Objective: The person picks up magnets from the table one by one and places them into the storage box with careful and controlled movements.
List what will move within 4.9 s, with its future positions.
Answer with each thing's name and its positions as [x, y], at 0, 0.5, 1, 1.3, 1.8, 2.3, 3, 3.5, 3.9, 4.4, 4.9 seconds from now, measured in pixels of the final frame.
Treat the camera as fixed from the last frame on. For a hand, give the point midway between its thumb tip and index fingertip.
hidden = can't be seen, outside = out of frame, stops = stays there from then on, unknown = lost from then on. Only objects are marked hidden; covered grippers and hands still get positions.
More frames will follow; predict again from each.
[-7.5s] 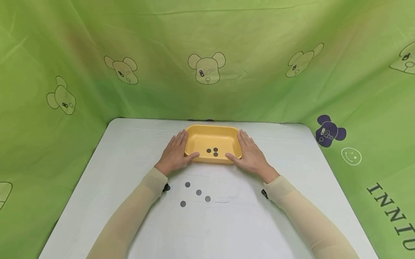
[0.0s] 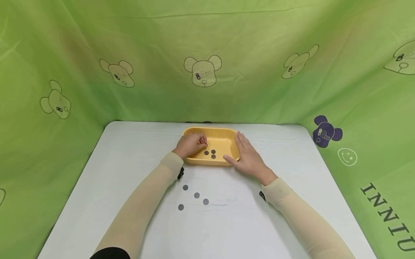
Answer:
left hand: [217, 145] [215, 147] [215, 147] [215, 146] [217, 142] [208, 145] [198, 155] [197, 169] [197, 180] [197, 186] [196, 188]

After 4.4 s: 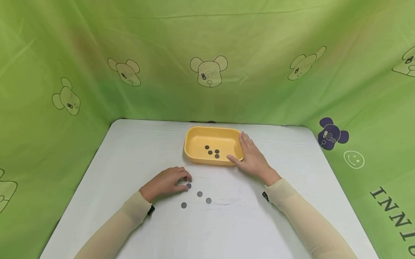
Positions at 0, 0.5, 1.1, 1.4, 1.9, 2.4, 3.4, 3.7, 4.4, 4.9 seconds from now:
small dark round magnet: [189, 186] [189, 186] [189, 185] [190, 186] [190, 186] [190, 187] [201, 162] [204, 154] [206, 145] [205, 145]
left hand: [200, 185] [200, 187] [200, 187] [201, 187] [201, 188] [201, 187] [212, 163] [216, 155] [217, 147] [216, 146]

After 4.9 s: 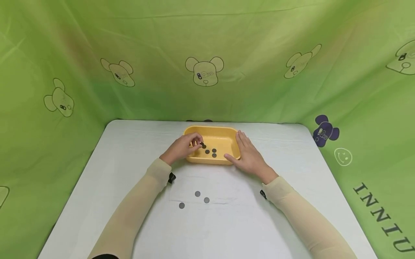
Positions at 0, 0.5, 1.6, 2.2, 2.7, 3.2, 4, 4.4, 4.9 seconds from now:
small dark round magnet: [202, 144] [203, 144] [202, 150] stops

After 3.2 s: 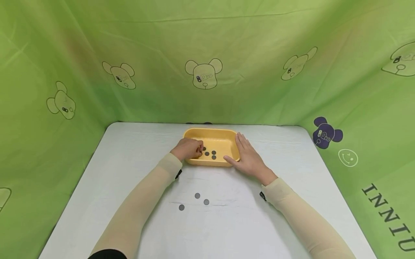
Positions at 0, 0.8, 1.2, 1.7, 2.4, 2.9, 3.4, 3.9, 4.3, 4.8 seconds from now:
left hand: [212, 153] [215, 151] [214, 150] [211, 153] [201, 164] [195, 178] [194, 191] [194, 202] [193, 205] [192, 207]

